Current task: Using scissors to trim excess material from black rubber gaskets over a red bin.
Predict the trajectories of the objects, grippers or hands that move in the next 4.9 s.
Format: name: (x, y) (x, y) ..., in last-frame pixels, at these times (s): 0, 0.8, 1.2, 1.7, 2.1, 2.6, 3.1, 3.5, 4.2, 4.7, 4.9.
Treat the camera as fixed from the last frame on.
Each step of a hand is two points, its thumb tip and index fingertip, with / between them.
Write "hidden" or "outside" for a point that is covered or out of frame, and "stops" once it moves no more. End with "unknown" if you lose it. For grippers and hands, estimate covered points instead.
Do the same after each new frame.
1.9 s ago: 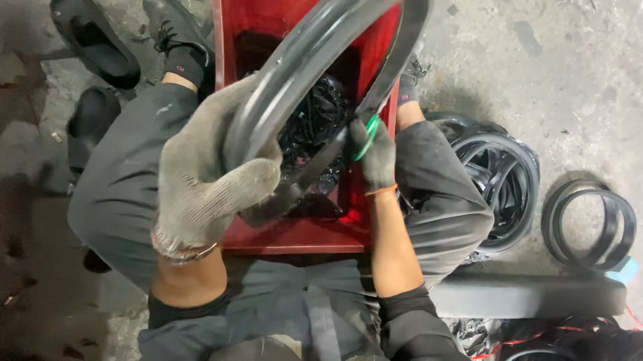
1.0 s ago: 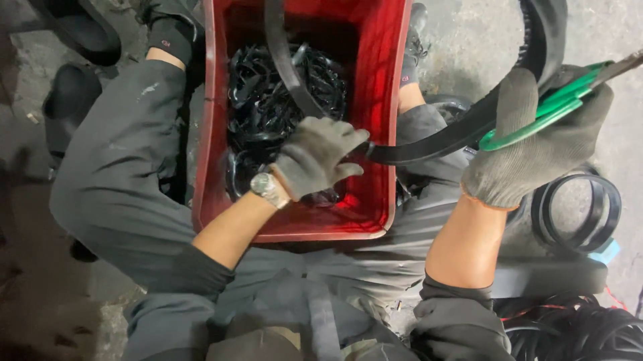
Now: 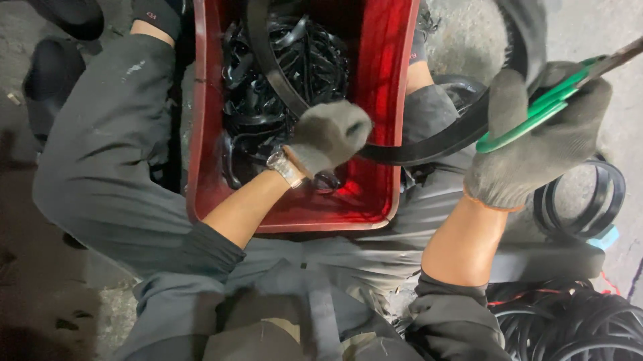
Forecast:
black rubber ring gasket: (394, 60) (380, 63) (402, 49) (434, 36) (296, 120) (304, 85) (317, 90) (305, 80) (313, 95) stops
green-handled scissors: (573, 82) (549, 97) (554, 101) (491, 95) (511, 125) (462, 96) (430, 84) (373, 130) (356, 158) (351, 172) (337, 173)
left hand: (367, 127)/(364, 133) (250, 55)/(226, 33) (255, 56)/(238, 39) (297, 85)/(323, 84) (107, 87)/(176, 125) (119, 66)/(169, 94) (231, 57)/(298, 116) (294, 48)/(321, 66) (300, 63)/(334, 69) (295, 67)/(327, 78) (297, 72)/(326, 81)
right hand: (507, 86)/(541, 88) (487, 96)/(517, 91) (503, 101)/(515, 91) (485, 85)/(487, 82) (477, 86)/(445, 90) (463, 81)/(437, 105) (410, 84)/(409, 89) (360, 146)/(366, 135) (348, 175)/(355, 166) (350, 188)/(358, 172) (332, 189)/(344, 174)

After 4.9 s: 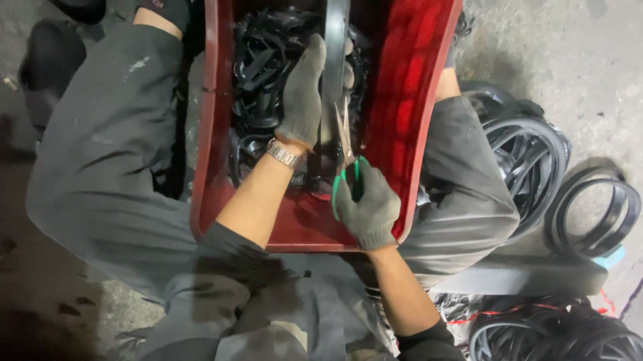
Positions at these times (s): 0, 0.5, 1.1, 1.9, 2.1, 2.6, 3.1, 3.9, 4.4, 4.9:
green-handled scissors: (348, 158) (342, 144) (349, 133) (341, 144) (346, 137) (347, 138) (336, 151) (343, 129) (333, 160) (331, 137)
left hand: (313, 39)/(346, 50) (317, 42)/(346, 46) (326, 55)/(354, 61) (322, 56)/(342, 61) (326, 59)/(344, 60) (315, 59)/(332, 46) (317, 51)/(338, 55) (311, 42)/(346, 57) (307, 40)/(344, 44) (303, 34)/(329, 32)
right hand: (341, 176)/(356, 159) (329, 166)/(353, 152) (336, 150)/(352, 146) (328, 162)/(349, 157) (334, 153)/(354, 151) (339, 155)/(353, 155) (322, 171)/(342, 170) (335, 148)/(349, 150) (321, 177)/(340, 171) (319, 157)/(341, 150)

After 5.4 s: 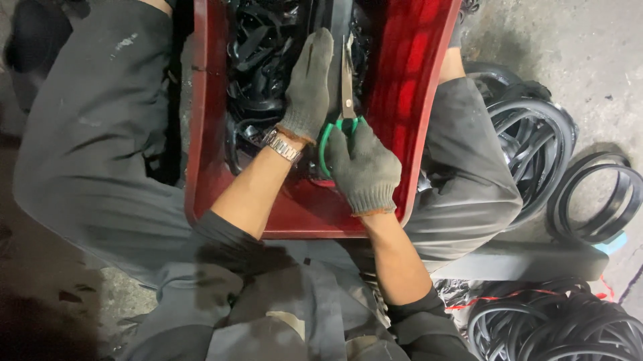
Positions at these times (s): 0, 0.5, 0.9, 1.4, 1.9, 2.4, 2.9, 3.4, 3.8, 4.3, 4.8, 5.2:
black rubber ring gasket: (337, 62) (327, 61) (334, 59) (339, 63) (328, 66) (332, 61) (347, 69) (330, 76) (340, 70) (344, 61) (355, 74) (337, 78)
green-handled scissors: (347, 110) (335, 138) (337, 118) (349, 98) (336, 140) (338, 125) (360, 92) (350, 139) (348, 150) (348, 131) (370, 87) (358, 131)
left hand: (323, 42)/(341, 42) (309, 26)/(341, 37) (316, 39)/(334, 35) (326, 45)/(334, 34) (313, 33)/(343, 46) (317, 40)/(344, 51) (334, 46)/(342, 40) (312, 20)/(347, 27) (318, 31)/(352, 44) (329, 49)/(335, 38) (344, 59)/(358, 53) (317, 26)/(340, 18)
right hand: (333, 131)/(351, 132) (324, 155)/(342, 150) (323, 138)/(344, 137) (332, 134)/(339, 120) (325, 157)/(341, 154) (325, 144)/(343, 150) (349, 109)/(365, 115) (348, 153)/(350, 159) (342, 169)/(354, 155) (334, 149)/(352, 148) (366, 98)/(375, 115) (355, 144)/(351, 152)

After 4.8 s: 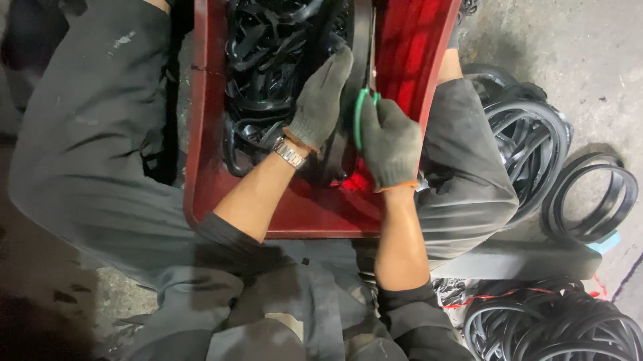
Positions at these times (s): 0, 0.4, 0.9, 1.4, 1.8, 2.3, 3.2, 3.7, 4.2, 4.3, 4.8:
black rubber ring gasket: (355, 75) (336, 78) (336, 70) (329, 63) (334, 64) (319, 71) (341, 61) (343, 63) (342, 67) (340, 68) (337, 66)
green-handled scissors: (370, 88) (357, 132) (341, 147) (337, 134) (345, 112) (337, 131) (340, 137) (349, 112) (354, 101) (354, 104) (342, 154)
left hand: (345, 60)/(357, 54) (318, 26)/(340, 19) (315, 30)/(343, 30) (314, 32)/(339, 37) (324, 39)/(340, 36) (301, 8)/(338, 26) (325, 40)/(332, 24) (332, 46)/(346, 38) (331, 45)/(353, 44) (328, 38)/(355, 51) (321, 14)/(351, 36)
right hand: (366, 100)/(374, 116) (354, 145)/(349, 153) (334, 167)/(350, 149) (326, 155)/(344, 157) (332, 135)/(350, 139) (332, 149)/(345, 151) (326, 154)/(345, 152) (336, 139)/(349, 137) (341, 130)/(353, 128) (342, 125)/(358, 133) (326, 172)/(345, 164)

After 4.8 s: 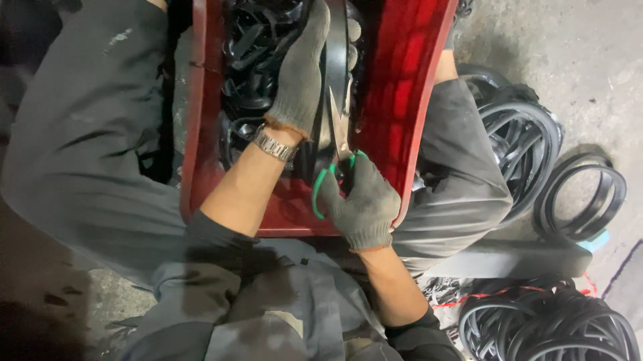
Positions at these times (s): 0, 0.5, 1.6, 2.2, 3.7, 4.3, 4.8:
black rubber ring gasket: (335, 65) (333, 68) (338, 58) (325, 64) (330, 57) (319, 72) (330, 65)
green-handled scissors: (341, 152) (334, 154) (342, 114) (336, 155) (336, 126) (331, 153) (331, 157)
left hand: (319, 13)/(348, 35) (322, 25)/(350, 39) (327, 41)/(351, 53) (310, 33)/(330, 50) (318, 40)/(339, 42) (305, 29)/(340, 42) (311, 30)/(345, 39)
right hand: (325, 171)/(344, 162) (321, 173)/(341, 168) (327, 140)/(344, 138) (321, 175)/(335, 171) (322, 147)/(341, 149) (321, 168)/(340, 164) (317, 180)/(334, 174)

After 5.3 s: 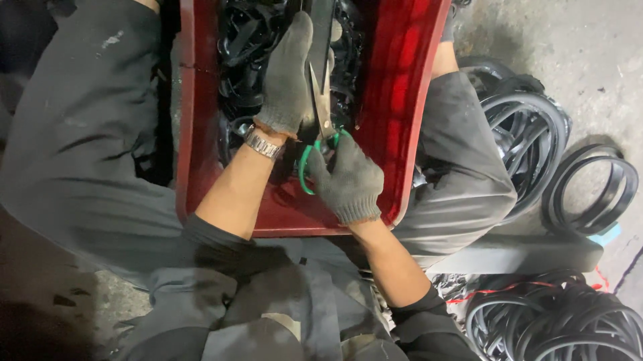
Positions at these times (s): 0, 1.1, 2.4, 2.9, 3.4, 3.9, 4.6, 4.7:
black rubber ring gasket: (318, 58) (320, 62) (326, 62) (326, 67) (320, 65) (322, 57) (328, 63) (326, 68)
green-handled scissors: (325, 130) (331, 113) (335, 109) (338, 97) (329, 143) (327, 127) (341, 93) (341, 92)
left hand: (299, 20)/(326, 26) (303, 31)/(335, 44) (313, 43)/(338, 54) (312, 40)/(338, 53) (303, 30)/(331, 51) (305, 28)/(334, 46) (315, 44)/(326, 49) (310, 48)/(324, 41)
right hand: (313, 149)/(336, 142) (316, 140)/(326, 139) (319, 127)/(338, 129) (326, 114)/(342, 124) (316, 160)/(334, 159) (312, 148)/(334, 149) (330, 114)/(350, 126) (333, 108)/(352, 122)

